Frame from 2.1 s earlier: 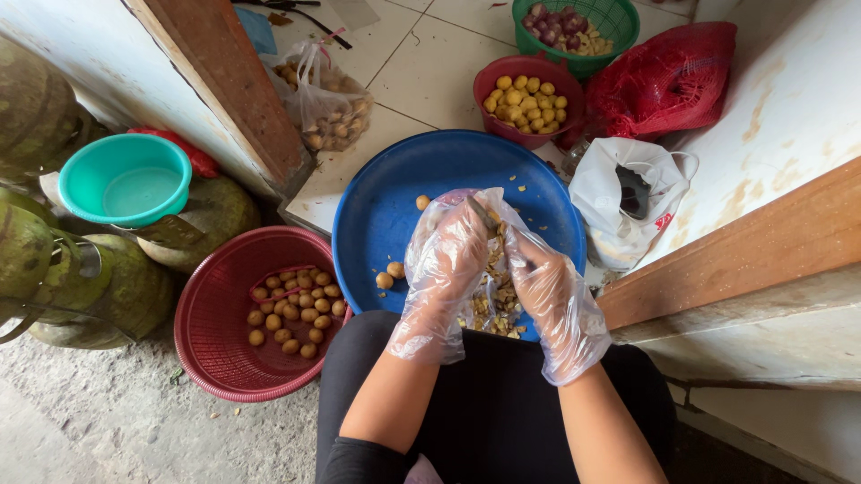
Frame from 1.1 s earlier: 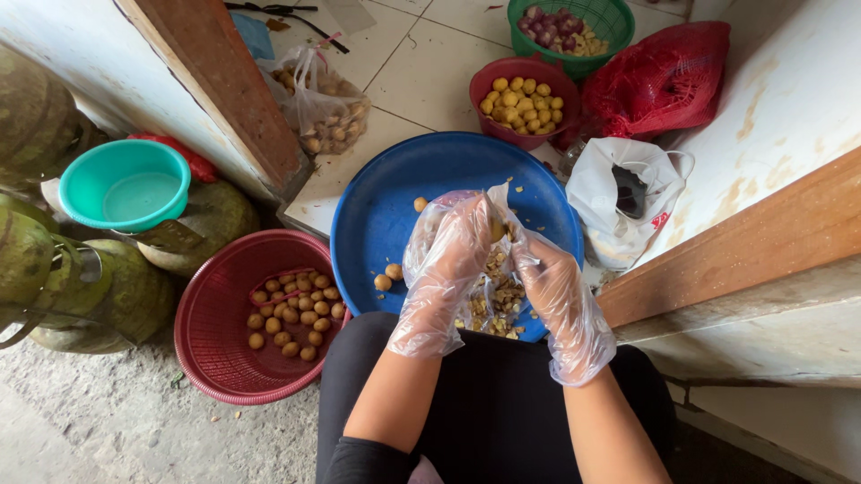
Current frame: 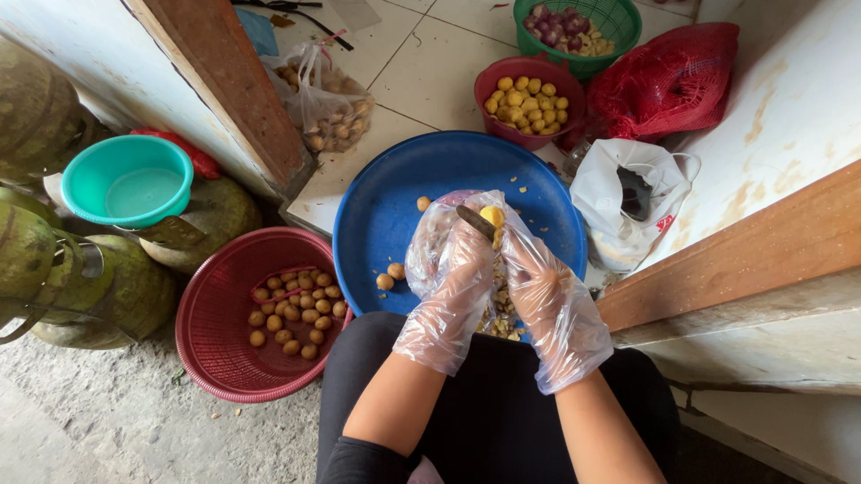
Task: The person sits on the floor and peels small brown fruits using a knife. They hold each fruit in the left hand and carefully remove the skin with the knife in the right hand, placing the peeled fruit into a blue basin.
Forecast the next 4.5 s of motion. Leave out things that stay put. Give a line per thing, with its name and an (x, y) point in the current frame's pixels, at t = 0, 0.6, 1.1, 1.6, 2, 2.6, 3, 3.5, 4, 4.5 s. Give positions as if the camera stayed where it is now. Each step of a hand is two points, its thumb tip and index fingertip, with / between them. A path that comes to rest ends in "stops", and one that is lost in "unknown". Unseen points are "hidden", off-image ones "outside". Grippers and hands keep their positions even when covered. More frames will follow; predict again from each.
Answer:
small paring knife: (478, 222) (479, 220) (487, 220) (527, 228) (523, 227) (521, 222) (492, 220) (482, 222) (490, 218) (515, 206)
small round yellow-brown fruit: (491, 218) (493, 218) (495, 220) (497, 216) (504, 219) (506, 226) (501, 221) (493, 219) (496, 221) (512, 231)
left hand: (466, 207)/(495, 211) (475, 209)/(489, 206) (486, 204)/(497, 215) (485, 198)/(503, 218) (491, 200)/(508, 199) (493, 206)/(521, 228) (478, 204)/(500, 214) (473, 207)/(492, 210) (479, 207)/(501, 219) (502, 210)/(524, 236)
right hand: (510, 255)/(508, 228) (512, 258)/(508, 229) (511, 249)/(508, 228) (530, 236)/(521, 227) (523, 235)/(511, 252) (526, 236)/(511, 245) (516, 248)/(513, 229) (509, 252)/(507, 232) (515, 249)/(510, 239) (521, 240)/(513, 226)

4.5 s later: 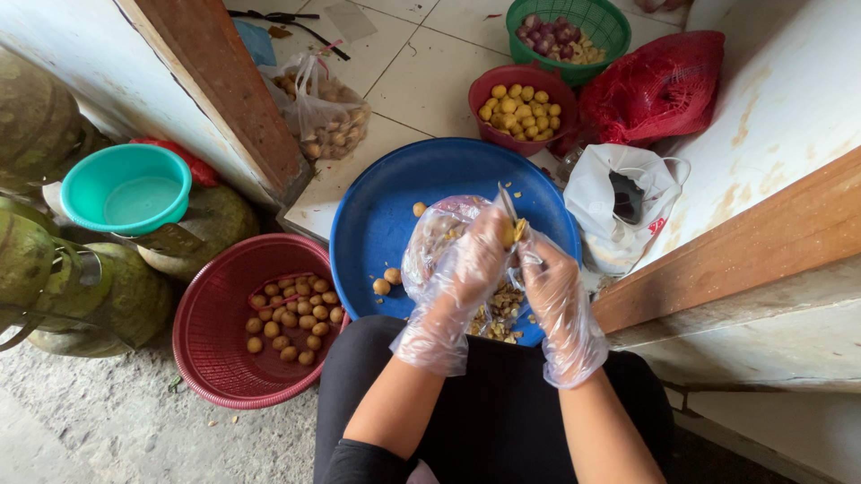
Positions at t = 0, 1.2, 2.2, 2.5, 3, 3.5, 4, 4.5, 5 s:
small paring knife: (510, 208) (500, 202) (507, 211) (513, 206) (488, 217) (481, 219) (481, 219) (504, 211) (498, 215)
small round yellow-brown fruit: (507, 233) (499, 232) (497, 222) (503, 216) (497, 220) (491, 218) (490, 219) (496, 224) (496, 227)
left hand: (497, 212)/(519, 238) (483, 210)/(507, 224) (476, 203)/(494, 215) (499, 217)/(510, 198) (479, 201)/(487, 217) (476, 206)/(483, 222) (489, 234)/(491, 218) (486, 215)/(500, 219) (498, 222)/(502, 220)
right hand: (516, 242)/(508, 228) (506, 239)/(497, 235) (516, 240)/(506, 237) (520, 235)/(514, 229) (506, 246)/(503, 222) (507, 260)/(503, 224) (503, 252)/(501, 232) (512, 238)/(508, 229) (510, 240)/(505, 233)

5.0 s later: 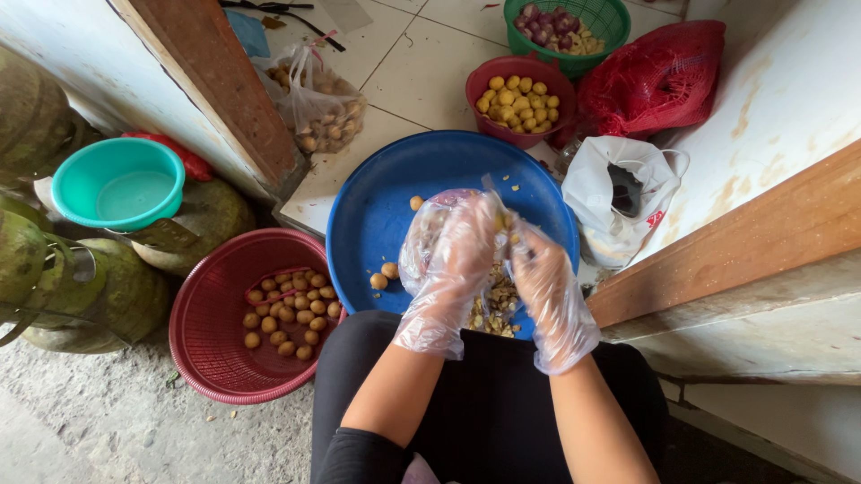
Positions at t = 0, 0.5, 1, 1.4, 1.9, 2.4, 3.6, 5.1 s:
small paring knife: (499, 208) (485, 211) (492, 208) (498, 209) (505, 210) (546, 192) (493, 205) (514, 206)
small round yellow-brown fruit: (496, 221) (493, 214) (491, 219) (494, 225) (497, 208) (524, 203) (505, 207) (511, 215)
left hand: (499, 216)/(503, 214) (478, 205)/(496, 211) (469, 193)/(499, 199) (504, 215)/(506, 207) (474, 190)/(499, 201) (509, 210)/(524, 191) (482, 185)/(500, 199) (504, 209)/(515, 201)
right hand: (510, 234)/(505, 227) (508, 247)/(507, 222) (510, 237)/(507, 221) (515, 240)/(511, 228) (518, 239)/(505, 233) (554, 225)/(523, 231) (509, 237)/(511, 218) (522, 233)/(513, 225)

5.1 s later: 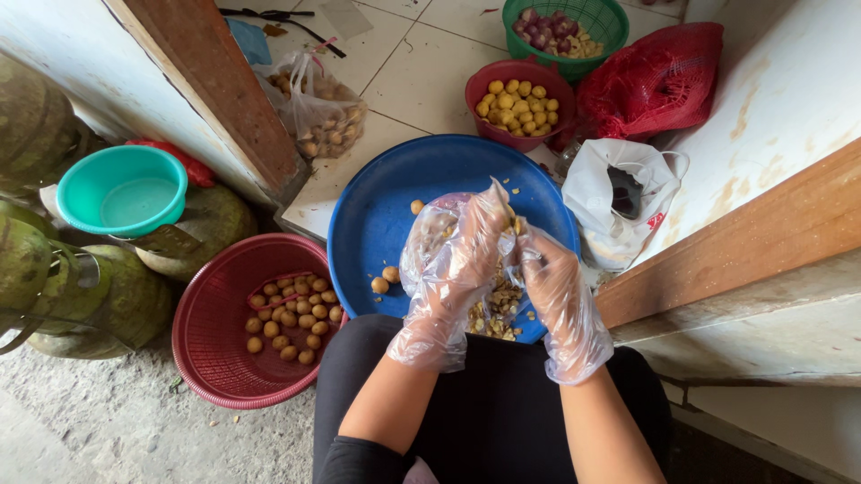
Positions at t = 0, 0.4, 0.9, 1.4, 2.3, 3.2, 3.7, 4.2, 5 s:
small paring knife: (509, 210) (500, 208) (513, 209) (508, 204) (519, 200) (495, 207) (512, 212) (481, 212) (511, 195)
left hand: (499, 213)/(509, 204) (487, 206)/(510, 201) (490, 205)/(516, 209) (513, 227)/(516, 207) (499, 215)/(515, 222) (492, 221)/(497, 217) (501, 224)/(500, 216) (473, 206)/(502, 211) (491, 213)/(511, 215)

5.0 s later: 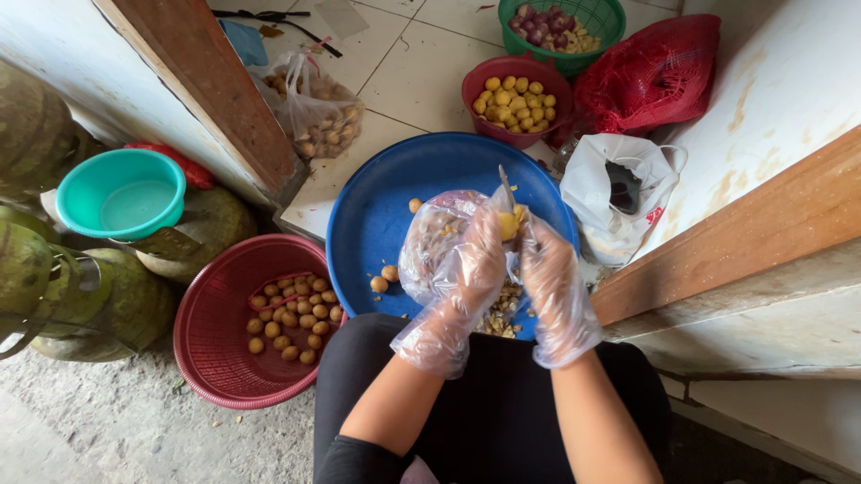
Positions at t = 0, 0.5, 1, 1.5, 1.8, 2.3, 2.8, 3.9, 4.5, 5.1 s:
small paring knife: (509, 194) (515, 198) (522, 230) (510, 263) (520, 238) (504, 246) (502, 267) (484, 267) (470, 277) (506, 246)
small round yellow-brown fruit: (506, 226) (506, 226) (485, 218) (495, 104) hidden hidden hidden hidden hidden hidden
small round brown fruit: (390, 273) (390, 273) (390, 273) (390, 273) (390, 273) (390, 273) (390, 273) hidden (393, 246) (479, 257)
left hand: (489, 212)/(509, 213) (489, 209)/(515, 208) (471, 214)/(483, 218) (457, 130)/(479, 142) (436, 171)/(442, 183) (391, 237)/(390, 246) (440, 237)/(439, 234) (362, 245)/(376, 258) (377, 218)/(400, 235) (467, 237)/(479, 235)
right hand: (510, 232)/(502, 221) (524, 227)/(513, 242) (534, 248)/(529, 263) (528, 273)/(528, 282) (535, 243)/(525, 269) (517, 252)/(519, 275) (509, 267)/(516, 283) (489, 262)/(498, 285) (485, 280)/(491, 293) (522, 286)/(518, 268)

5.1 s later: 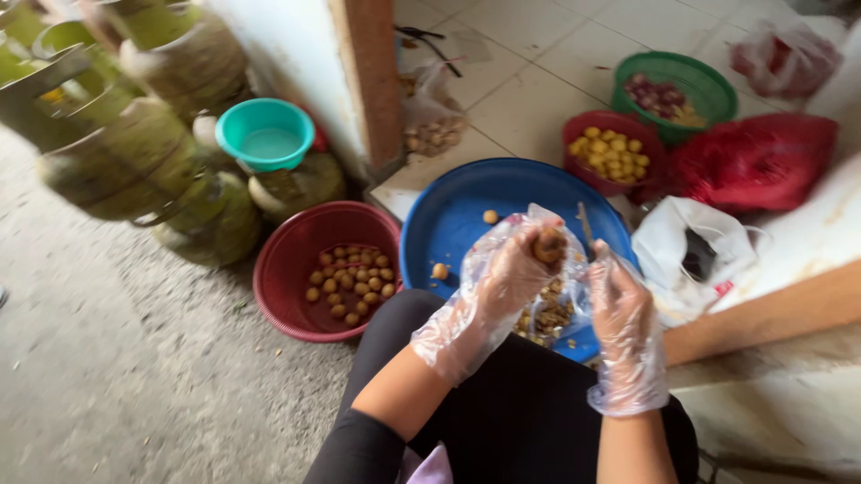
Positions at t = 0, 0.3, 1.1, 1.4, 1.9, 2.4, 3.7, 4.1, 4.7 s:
small paring knife: (587, 229) (544, 244) (556, 230) (538, 228) (557, 216) (556, 221) (551, 218) (580, 210) (542, 227)
small round brown fruit: (549, 246) (539, 244) (545, 246) (543, 230) (551, 247) (550, 245) (547, 241) (555, 247) (540, 233)
left hand: (544, 225)/(556, 225) (531, 223)/(546, 222) (536, 223)/(560, 232) (529, 213)/(543, 220) (539, 226)/(558, 238) (539, 222)/(559, 233) (537, 211)/(549, 212) (542, 224)/(562, 232) (531, 203)/(553, 212)
right hand: (595, 264)/(591, 253) (563, 273)/(561, 253) (564, 265)/(562, 244) (558, 263)/(557, 241) (566, 254)/(559, 246) (569, 251)/(563, 238) (564, 252)/(559, 243) (586, 241)/(571, 240) (560, 263)/(557, 254)

